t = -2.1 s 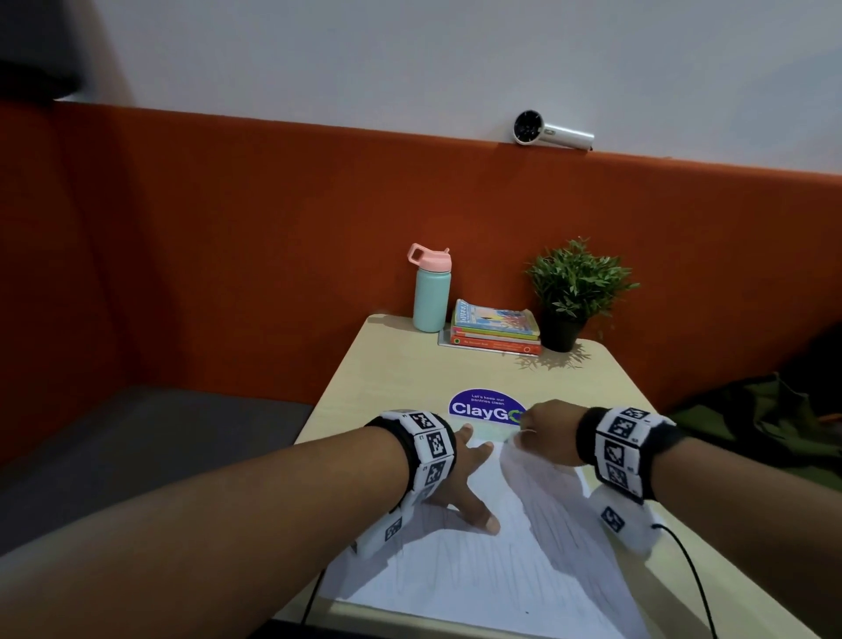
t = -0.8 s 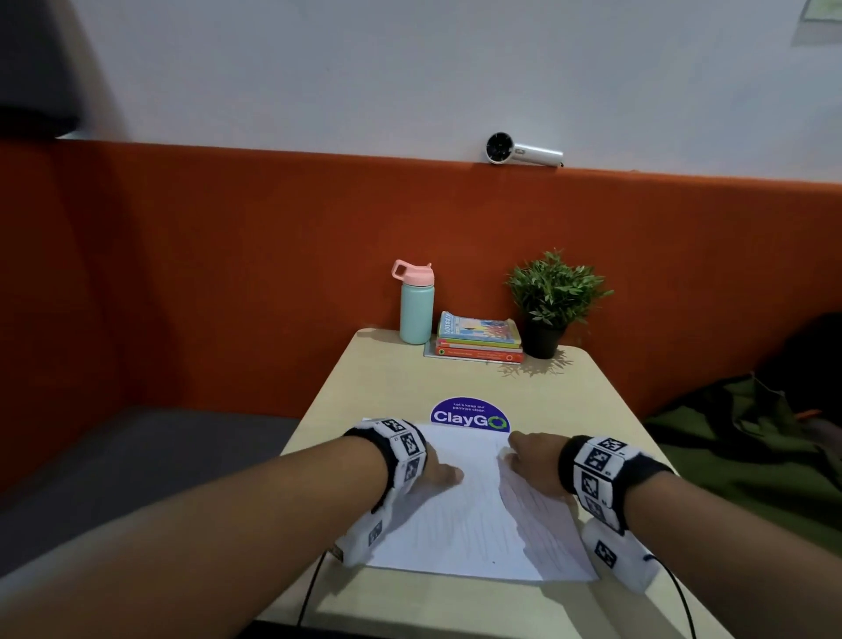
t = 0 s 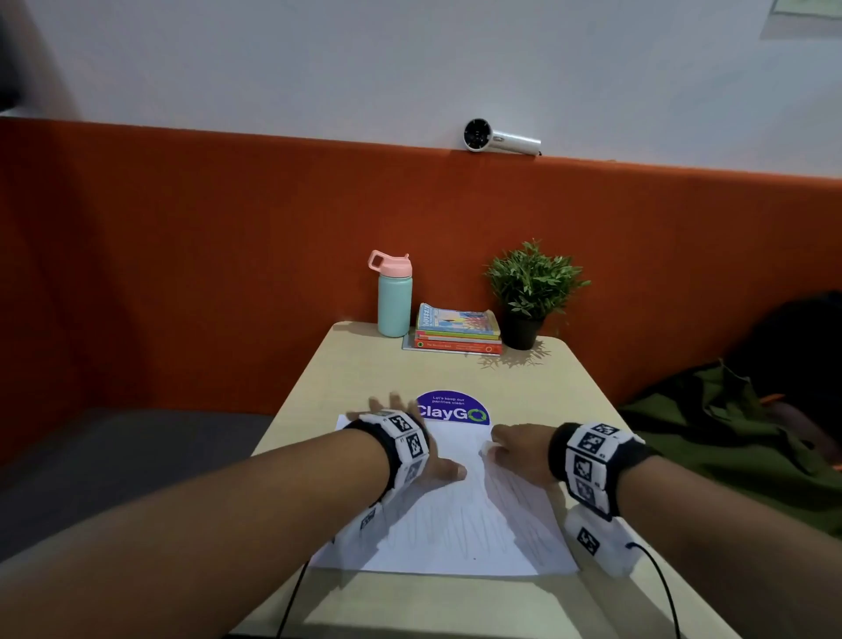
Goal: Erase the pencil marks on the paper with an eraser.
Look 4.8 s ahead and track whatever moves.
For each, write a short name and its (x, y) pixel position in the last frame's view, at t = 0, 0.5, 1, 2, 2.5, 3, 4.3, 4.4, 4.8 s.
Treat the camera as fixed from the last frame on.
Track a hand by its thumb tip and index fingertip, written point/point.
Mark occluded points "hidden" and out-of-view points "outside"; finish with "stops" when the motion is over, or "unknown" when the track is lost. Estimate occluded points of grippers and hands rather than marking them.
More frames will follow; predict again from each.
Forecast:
white paper sheet with pencil marks: (441, 498) (417, 502) (415, 497) (415, 497) (411, 498) (409, 491) stops
small white eraser: hidden (495, 441) (472, 460) (475, 452) (455, 500) (480, 459) (490, 469) (488, 478) (492, 502)
left hand: (465, 472)/(427, 400) (450, 517)/(441, 431) (447, 530)/(452, 433) (446, 528)/(453, 432) (446, 530)/(453, 431) (463, 540)/(472, 445) stops
right hand: (487, 446)/(498, 453) (495, 447)/(489, 443) (470, 456)/(468, 457) (471, 452)/(475, 454) (462, 496)/(460, 498) (481, 458)/(477, 457) (489, 469)/(486, 466) (491, 477)/(488, 476) (499, 503)/(497, 503)

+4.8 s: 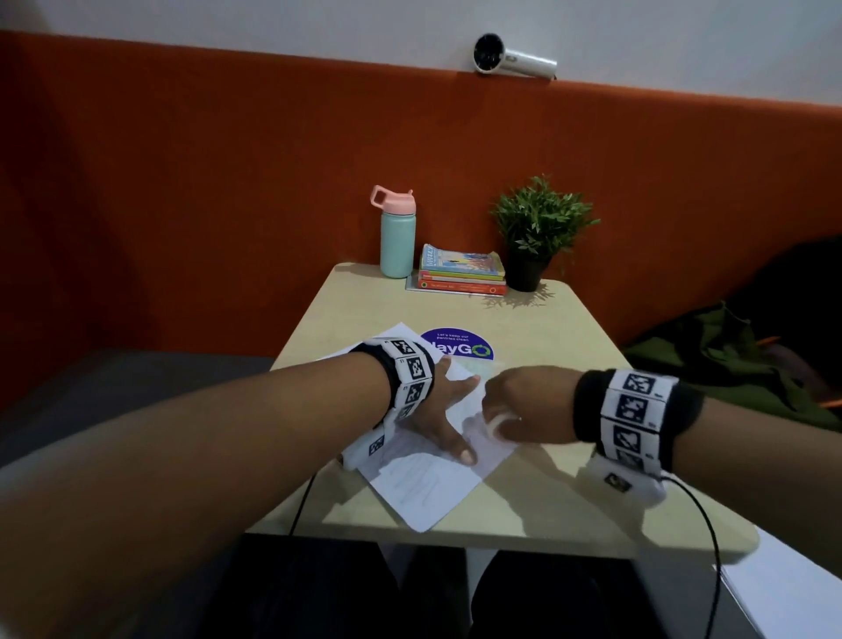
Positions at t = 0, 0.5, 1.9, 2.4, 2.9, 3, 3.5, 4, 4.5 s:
small white eraser: (496, 424) (505, 402) (490, 420) (499, 392) (493, 391) (494, 385) (488, 416) (475, 439) (487, 399)
left hand: (469, 456)/(475, 371) (487, 459)/(503, 389) (484, 461)/(496, 393) (485, 461)/(495, 387) (469, 458)/(485, 375) (458, 461)/(482, 376) stops
right hand: (503, 424)/(501, 426) (510, 404)/(501, 403) (494, 420)/(485, 420) (497, 393)/(506, 396) (495, 390)/(499, 391) (495, 386)/(501, 386) (490, 416)/(493, 418) (479, 436)/(493, 440) (489, 400)/(503, 405)

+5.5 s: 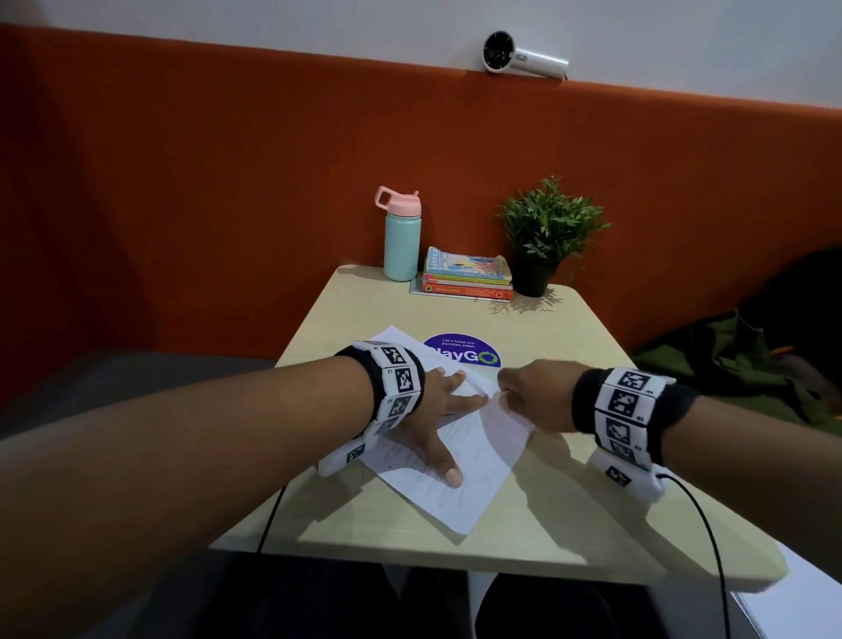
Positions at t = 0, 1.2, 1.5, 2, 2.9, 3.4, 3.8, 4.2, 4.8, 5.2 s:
small white eraser: (499, 399) (498, 397) (495, 389) (482, 404) (491, 418) (477, 413) (462, 441) (486, 395) (474, 408) (479, 394)
left hand: (453, 476)/(482, 389) (461, 480)/(484, 382) (449, 466)/(474, 383) (448, 469)/(480, 391) (449, 473)/(481, 387) (449, 470)/(478, 389) (450, 473)/(476, 393) (429, 463)/(462, 380) stops
right hand: (505, 394)/(512, 395) (485, 392)/(482, 408) (493, 389)/(491, 391) (488, 405)/(475, 402) (494, 422)/(483, 420) (480, 412)/(470, 412) (466, 441)/(464, 444) (485, 394)/(488, 393) (469, 413)/(470, 410) (474, 397)/(472, 394)

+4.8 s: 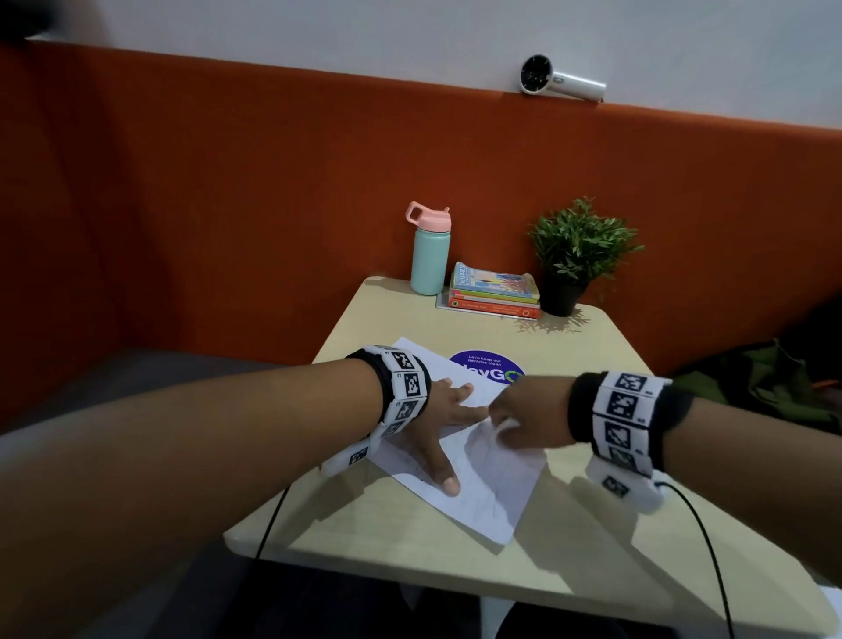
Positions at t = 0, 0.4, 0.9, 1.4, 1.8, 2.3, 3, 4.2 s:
small white eraser: (501, 428) (506, 414) (479, 458) (497, 416) (497, 415) (481, 457) (474, 452) hidden
left hand: (451, 484)/(489, 402) (452, 484)/(489, 400) (451, 486)/(494, 411) (452, 486)/(498, 404) (452, 486)/(495, 403) (449, 485)/(489, 402) (450, 483)/(478, 392) (502, 478)/(498, 401)
right hand: (496, 433)/(497, 430) (502, 417)/(499, 414) (484, 457)/(477, 458) (496, 419)/(499, 422) (495, 417)/(500, 418) (485, 455)/(498, 460) (480, 447)/(501, 456) (542, 408)/(552, 413)

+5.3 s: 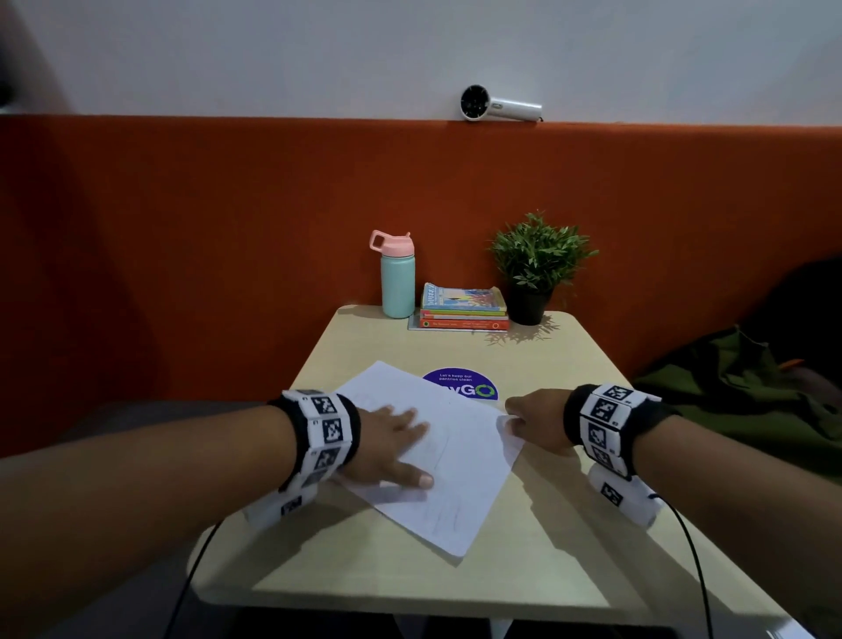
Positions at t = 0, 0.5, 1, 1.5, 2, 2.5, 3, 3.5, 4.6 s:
white paper sheet with pencil marks: (421, 451) (435, 469) (432, 467) (432, 467) (432, 468) (436, 468) stops
small white eraser: hidden (461, 429) (460, 442) (447, 472) (465, 447) (460, 459) (446, 464) (454, 446) (449, 427)
left hand: (430, 487)/(430, 421) (421, 506)/(452, 415) (431, 514)/(457, 436) (429, 514)/(451, 445) (430, 513)/(461, 425) (430, 513)/(458, 424) (431, 515)/(452, 427) (424, 505)/(455, 420) (425, 509)/(447, 420)
right hand: (509, 421)/(519, 421) (467, 431)/(454, 427) (462, 443)/(447, 444) (456, 470)/(435, 478) (466, 452)/(447, 452) (464, 454)/(448, 457) (453, 460)/(446, 461) (455, 457)/(452, 453) (451, 437)/(448, 437)

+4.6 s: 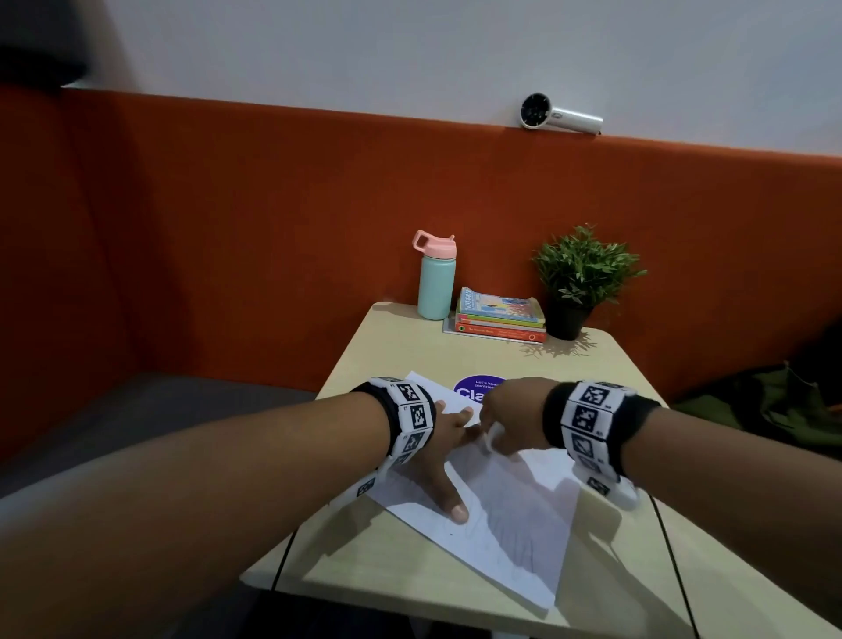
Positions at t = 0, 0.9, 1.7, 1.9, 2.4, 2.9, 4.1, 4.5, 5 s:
white paper sheet with pencil marks: (474, 481) (474, 480) (474, 476) (476, 477) (475, 477) (474, 477) (476, 474) (474, 471) (505, 512)
small white eraser: (491, 436) (467, 463) (500, 424) (476, 459) (483, 425) (459, 473) hidden hidden (495, 436)
left hand: (463, 516)/(486, 429) (460, 514)/(477, 433) (447, 502)/(470, 413) (445, 506)/(473, 415) (445, 505)/(472, 415) (445, 509)/(471, 430) (504, 538)/(537, 449) (446, 464)/(436, 392) (462, 518)/(482, 426)
right hand: (493, 446)/(488, 446) (465, 475)/(465, 471) (493, 434)/(496, 431) (473, 467)/(472, 464) (483, 433)/(482, 434) (467, 474)/(470, 479) (531, 430)/(546, 435) (535, 432)/(539, 433) (495, 444)/(486, 441)

